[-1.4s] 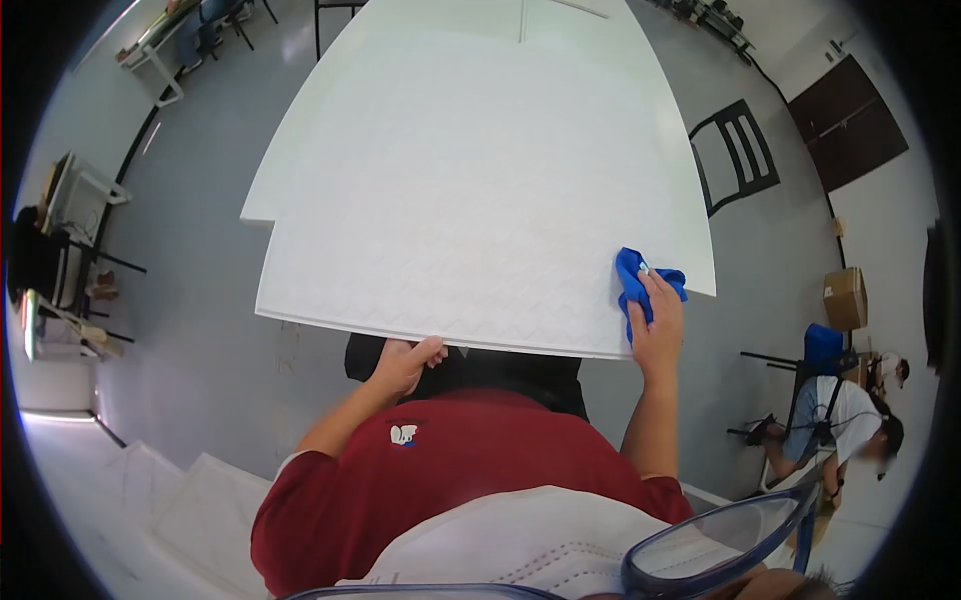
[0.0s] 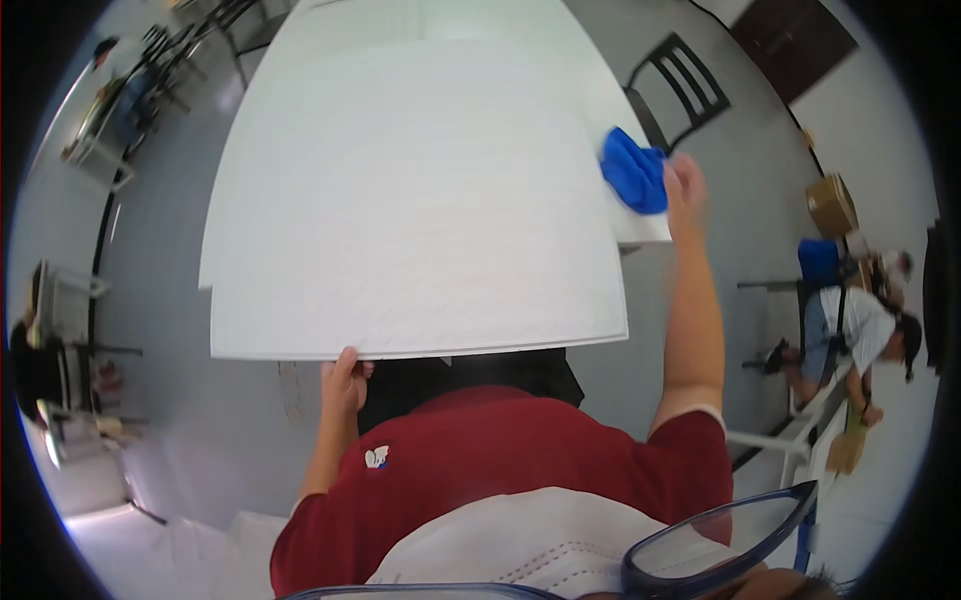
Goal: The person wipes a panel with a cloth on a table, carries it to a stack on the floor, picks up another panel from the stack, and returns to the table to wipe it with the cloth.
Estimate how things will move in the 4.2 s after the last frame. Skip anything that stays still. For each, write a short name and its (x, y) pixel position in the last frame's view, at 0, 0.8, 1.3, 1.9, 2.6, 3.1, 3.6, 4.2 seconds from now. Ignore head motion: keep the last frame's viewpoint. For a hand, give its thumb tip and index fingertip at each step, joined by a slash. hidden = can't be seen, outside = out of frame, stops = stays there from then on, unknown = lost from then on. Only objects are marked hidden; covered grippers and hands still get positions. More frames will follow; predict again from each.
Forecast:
white square panel: (417, 202) (395, 248) (352, 233) (378, 210) (327, 242) (190, 286) (169, 406) (208, 495)
left hand: (349, 348)/(353, 335) (343, 378)/(352, 355) (204, 300)/(215, 302) (216, 270)/(227, 279) (201, 310)/(216, 310) (188, 400)/(200, 401) (230, 512)/(246, 511) (303, 568)/(321, 563)
right hand: (668, 170)/(673, 156) (617, 269)/(598, 263) (617, 241)/(603, 246) (600, 233)/(601, 244) (588, 243)/(586, 245) (350, 102)/(374, 102) (147, 217)/(164, 212) (129, 380)/(136, 365)

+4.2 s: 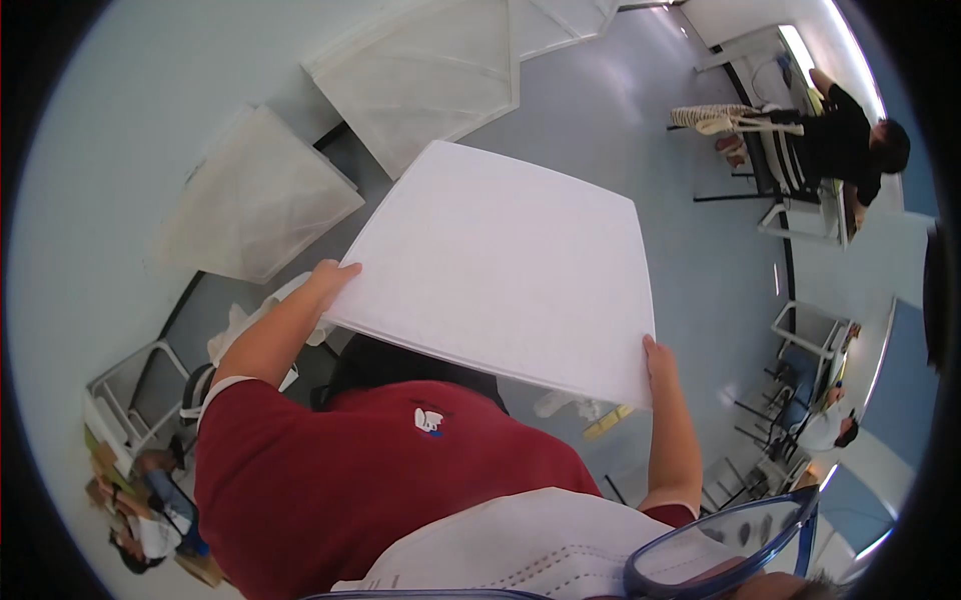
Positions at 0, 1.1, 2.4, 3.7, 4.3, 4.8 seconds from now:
white square panel: (503, 270) (492, 189) (473, 142) (424, 99) (421, 107) (421, 107)
left hand: (358, 265)/(350, 269) (396, 220)/(389, 237) (413, 85)/(409, 79) (426, 205)/(416, 198) (358, 225)/(352, 225) (293, 264)/(292, 261)
right hand: (645, 336)/(640, 347) (577, 114)/(595, 119) (540, 51)/(555, 55) (438, 21)/(431, 18) (283, 114)/(266, 110) (263, 142)/(248, 138)

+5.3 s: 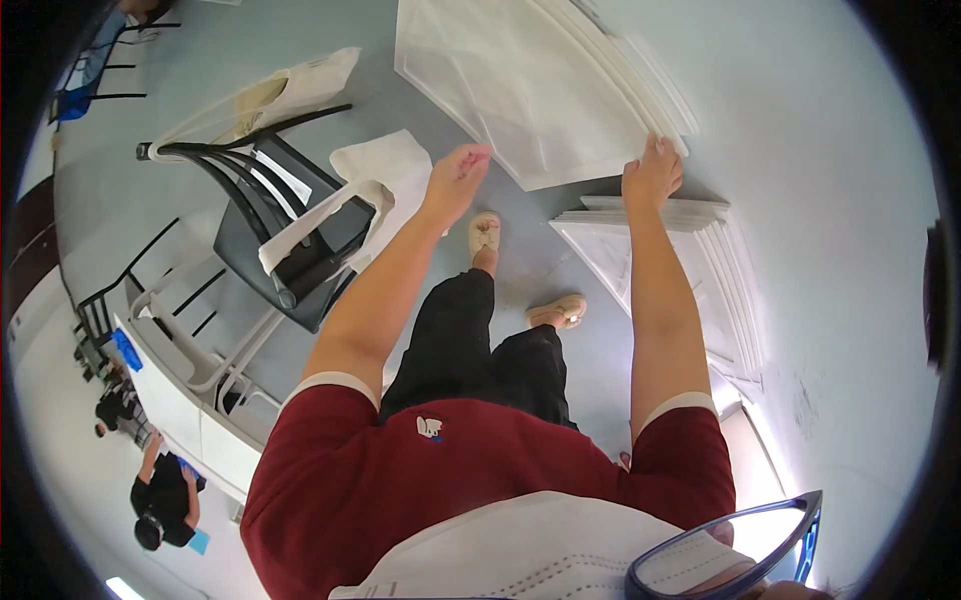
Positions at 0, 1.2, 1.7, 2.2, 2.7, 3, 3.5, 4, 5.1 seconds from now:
white square panel: (526, 90) (436, 156) (447, 202) (526, 330) (543, 401) (522, 411) (520, 406) (533, 395) (543, 465)
left hand: (485, 162)/(487, 150) (371, 92)/(362, 89) (396, 139)/(383, 129) (504, 330)/(491, 311) (490, 417)/(482, 405) (466, 433)/(462, 424) (414, 419)/(394, 410) (433, 386)/(424, 384) (423, 499)/(424, 491)
right hand: (642, 162)/(651, 135) (538, 236)/(520, 238) (534, 314)/(523, 313) (596, 431)/(588, 429) (613, 464)/(606, 462) (595, 467)/(589, 462) (600, 461)/(599, 453) (602, 453)/(599, 449) (641, 521)/(646, 508)

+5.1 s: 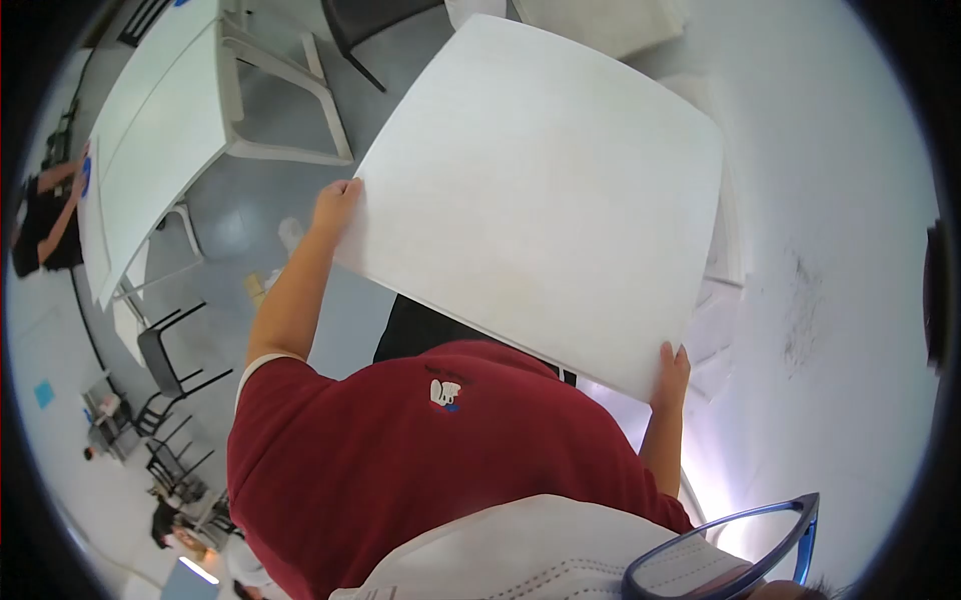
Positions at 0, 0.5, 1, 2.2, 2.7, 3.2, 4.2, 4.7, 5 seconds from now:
white square panel: (541, 202) (479, 110) (247, 116) (204, 119) (188, 107) stops
black chair with bags hanging on it: (375, 18) (375, 18) (375, 18) (375, 18) (375, 18) (375, 18) outside outside outside
left hand: (358, 180)/(360, 189) (242, 196)/(256, 196) (145, 267)/(156, 265) (132, 229)/(130, 235) (169, 207)/(162, 210) (232, 197)/(236, 206) (336, 185)/(341, 178) (357, 115)/(361, 120) (391, 64)/(393, 69)
right hand: (666, 343)/(664, 335) (713, 289)/(710, 267) (373, 103)/(382, 91) (243, 100)/(254, 98) (272, 72)/(283, 77) outside (333, 5)/(330, 9) outside outside

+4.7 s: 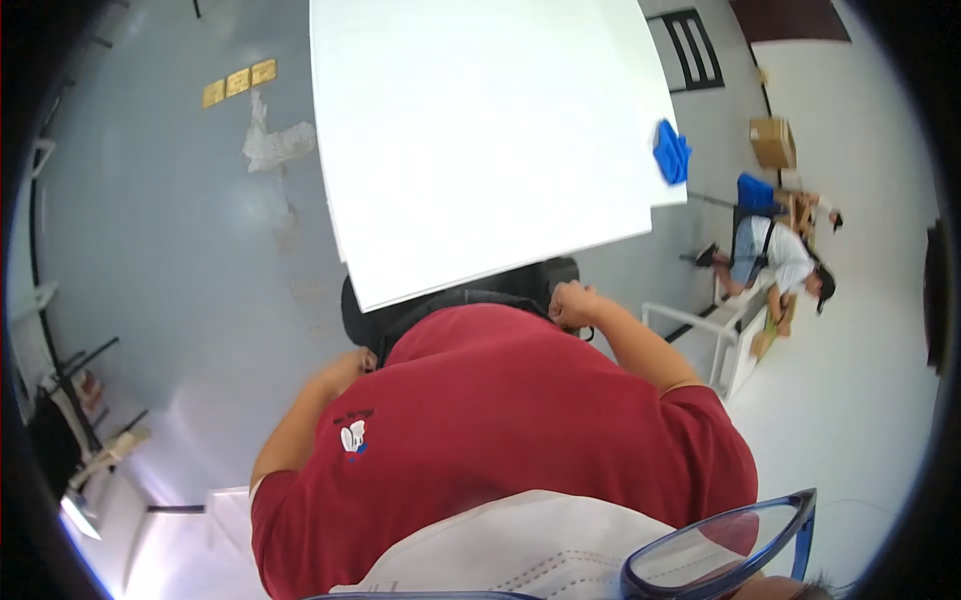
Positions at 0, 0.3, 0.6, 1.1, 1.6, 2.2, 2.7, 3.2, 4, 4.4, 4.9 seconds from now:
blue cloth: (671, 153) (671, 153) (671, 153) (671, 153) (665, 146) (674, 151) (628, 159) (585, 157) (390, 194) (382, 189) (395, 242)
white square panel: (480, 127) (480, 127) (480, 127) (510, 134) (507, 128) (489, 136) stops
black chair with bags hanging on it: (562, 285) (585, 279) (595, 283) hidden hidden hidden hidden hidden hidden hidden hidden
left hand: (376, 376)/(371, 374) (435, 359)/(430, 357) (462, 301)/(437, 273) (538, 244)/(533, 227) (548, 243)/(537, 226) (539, 251)/(525, 231) (557, 312)/(542, 289) (610, 186)/(616, 149) (407, 171)/(372, 155) (396, 163)/(367, 150) (390, 229)/(349, 222)
right hand: (557, 323)/(555, 324) (585, 292)/(588, 293) (585, 280)/(585, 273) (663, 226)/(668, 228) (656, 151)/(663, 133) (681, 154)/(687, 144) (629, 167)/(631, 146) (673, 135)/(674, 127) (678, 143)/(671, 138) stops

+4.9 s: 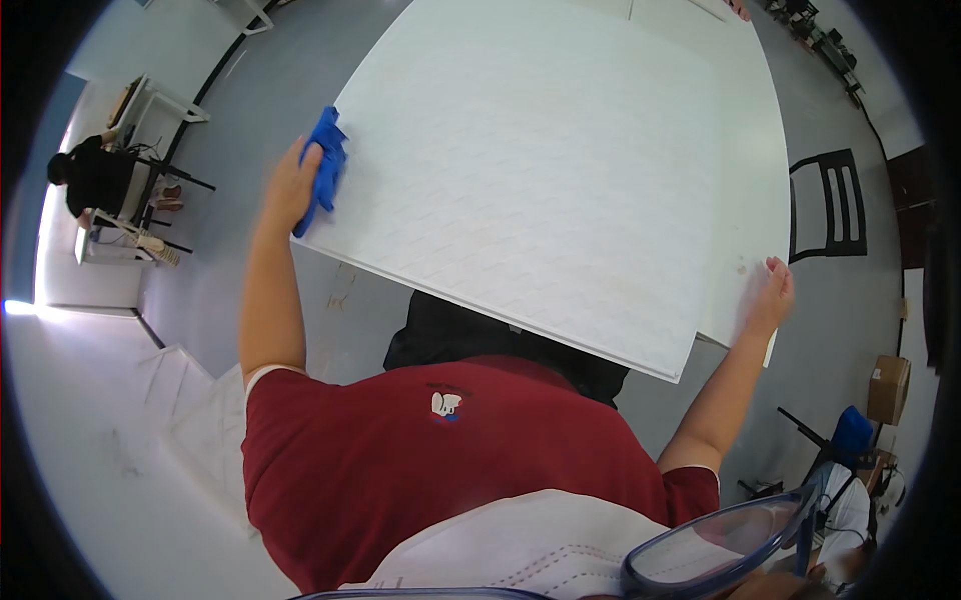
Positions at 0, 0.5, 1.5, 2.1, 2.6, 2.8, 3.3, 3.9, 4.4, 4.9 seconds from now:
blue cloth: (320, 168) (326, 181) (459, 203) (579, 253) (584, 256) (607, 265) (652, 302) (655, 234) (651, 223) (655, 195)
left hand: (315, 148)/(307, 137) (349, 179)/(342, 148) (479, 232)/(495, 194) (588, 297)/(618, 268) (589, 294)/(625, 273) (615, 299)/(644, 282) (660, 355)/(695, 339) (674, 269)/(700, 245) (682, 245)/(690, 222) (686, 221)/(697, 188)

